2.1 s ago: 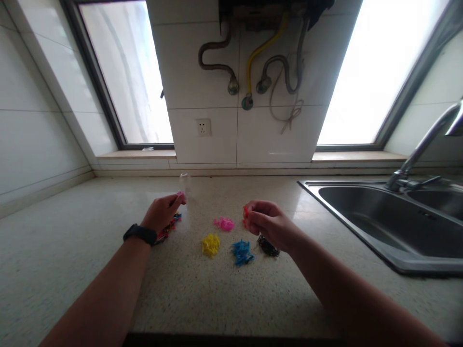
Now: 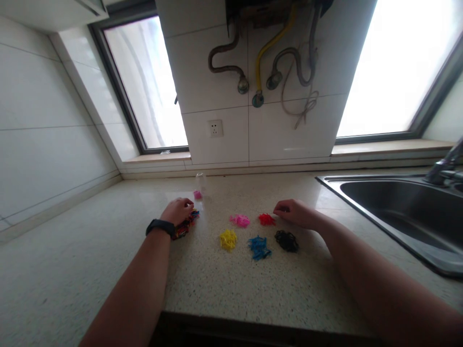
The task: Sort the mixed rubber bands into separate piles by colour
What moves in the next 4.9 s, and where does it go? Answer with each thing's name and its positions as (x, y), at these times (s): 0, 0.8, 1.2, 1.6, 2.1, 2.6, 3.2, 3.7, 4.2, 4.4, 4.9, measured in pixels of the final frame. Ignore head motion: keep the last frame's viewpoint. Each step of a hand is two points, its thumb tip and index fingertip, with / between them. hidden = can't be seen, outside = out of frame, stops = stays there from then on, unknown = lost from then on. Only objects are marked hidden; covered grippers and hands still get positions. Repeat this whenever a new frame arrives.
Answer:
red rubber band: hidden hidden (205, 205) (206, 204) (215, 202) (226, 201) (235, 200) (247, 207) (260, 220) (260, 214) (264, 215)
left hand: (193, 205)/(194, 206) (198, 207)/(198, 207) (206, 206)/(207, 205) (208, 204)/(207, 205) (215, 201)/(214, 202) (227, 203)/(226, 203) (233, 205)/(231, 202) (243, 218)/(247, 214) (252, 231)/(263, 228) (253, 229)/(266, 220) (267, 240)/(270, 218)

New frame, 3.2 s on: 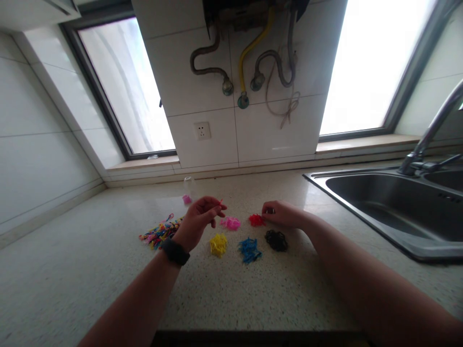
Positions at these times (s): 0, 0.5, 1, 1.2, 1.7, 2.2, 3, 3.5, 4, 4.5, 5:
red rubber band: (222, 203) (234, 210) (246, 223) (246, 216) (253, 216) hidden hidden hidden hidden hidden hidden
left hand: (221, 208)/(219, 205) (231, 222)/(234, 217) (238, 234)/(249, 231) (240, 232)/(252, 222) (256, 241)/(259, 218) (259, 236)/(259, 218) (256, 232)/(258, 215) (217, 207)/(222, 209) (182, 194)/(188, 210) stops
right hand: (263, 216)/(264, 217) (263, 217)/(264, 217) (263, 216)/(264, 216) (263, 217)/(264, 217) (263, 217)/(263, 216) (263, 216)/(263, 216) (263, 217)/(263, 216) (263, 217)/(264, 216) (262, 211)/(261, 211) (212, 216)/(212, 216) (207, 220)/(208, 219)

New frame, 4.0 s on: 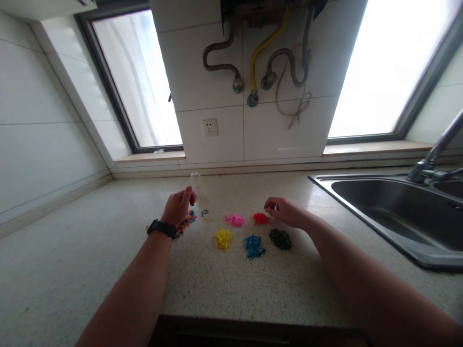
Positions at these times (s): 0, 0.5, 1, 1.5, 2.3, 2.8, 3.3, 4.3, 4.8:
yellow rubber band: (206, 218) (206, 218) (207, 217) (253, 192) (255, 196) (256, 196) (257, 195) hidden hidden
left hand: (190, 188)/(194, 204) (191, 189)/(195, 205) (193, 190)/(196, 205) (196, 192)/(199, 207) (196, 193)/(200, 207) (197, 192)/(201, 208) stops
right hand: (267, 210)/(266, 211) (218, 212)/(217, 212) (212, 216)/(213, 215) (253, 195)/(251, 197) (257, 197)/(256, 202) (257, 197)/(256, 201) (257, 198)/(257, 202) (238, 247)/(226, 240) (230, 263)/(214, 244)

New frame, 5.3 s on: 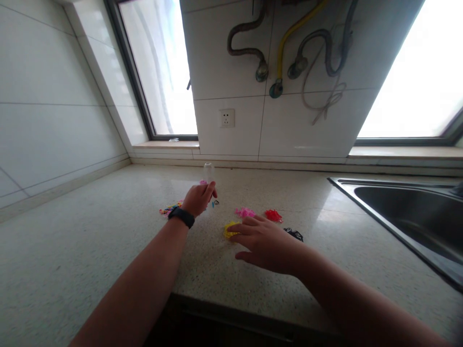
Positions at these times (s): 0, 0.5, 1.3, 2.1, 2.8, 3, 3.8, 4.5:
blue rubber band: (213, 204) (213, 204) (213, 203) (247, 208) (267, 233) (266, 235) hidden hidden
left hand: (214, 183)/(216, 198) (214, 185)/(217, 195) (212, 203)/(213, 204) (241, 208)/(241, 209) (265, 231)/(264, 231) (265, 234)/(264, 235) (259, 246)/(258, 245) (227, 198)/(226, 201)
right hand: (238, 257)/(228, 242) (256, 228)/(244, 226) (288, 201)/(283, 201) (292, 200)/(287, 201) (288, 202)/(284, 202) (288, 201)/(284, 202) (287, 202)/(283, 202) (276, 206)/(270, 206)

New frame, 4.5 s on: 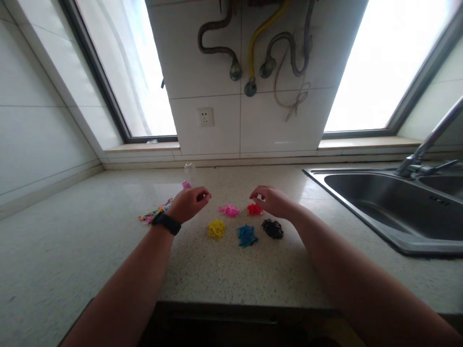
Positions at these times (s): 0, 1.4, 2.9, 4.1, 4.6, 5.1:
black rubber band: hidden (210, 196) (267, 201) (275, 217) (275, 220) hidden
left hand: (209, 197)/(209, 200) (191, 183)/(193, 188) (197, 188)/(198, 192) stops
right hand: (256, 200)/(251, 200) (219, 199)/(209, 199) (271, 203)/(270, 199) (276, 218)/(273, 216) (280, 225)/(277, 221) (276, 212)/(274, 215)

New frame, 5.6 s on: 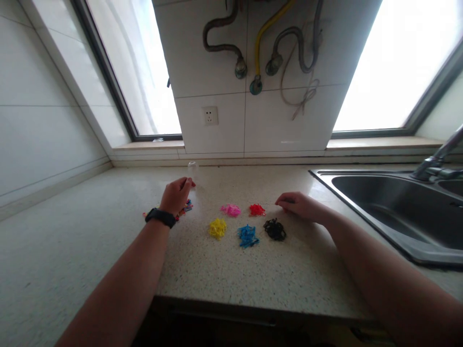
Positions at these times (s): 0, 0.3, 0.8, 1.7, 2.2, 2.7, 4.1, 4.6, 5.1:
dark rubber band: hidden hidden hidden hidden hidden (192, 196) (197, 196) (217, 196) (243, 202)
left hand: (191, 180)/(195, 186) (185, 184)/(186, 191) (189, 200)/(190, 199) (191, 195)/(189, 197) (190, 196)/(187, 199) (190, 194)/(188, 197) (195, 192)/(195, 193) (214, 192)/(213, 191) (241, 201)/(239, 200)
right hand: (278, 204)/(277, 206) (279, 202)/(278, 205) (279, 202)/(279, 205) (279, 202)/(278, 206) (279, 203)/(278, 206) (279, 203)/(278, 206) (278, 205)/(278, 208) (271, 203)/(267, 203) (248, 211)/(247, 208)

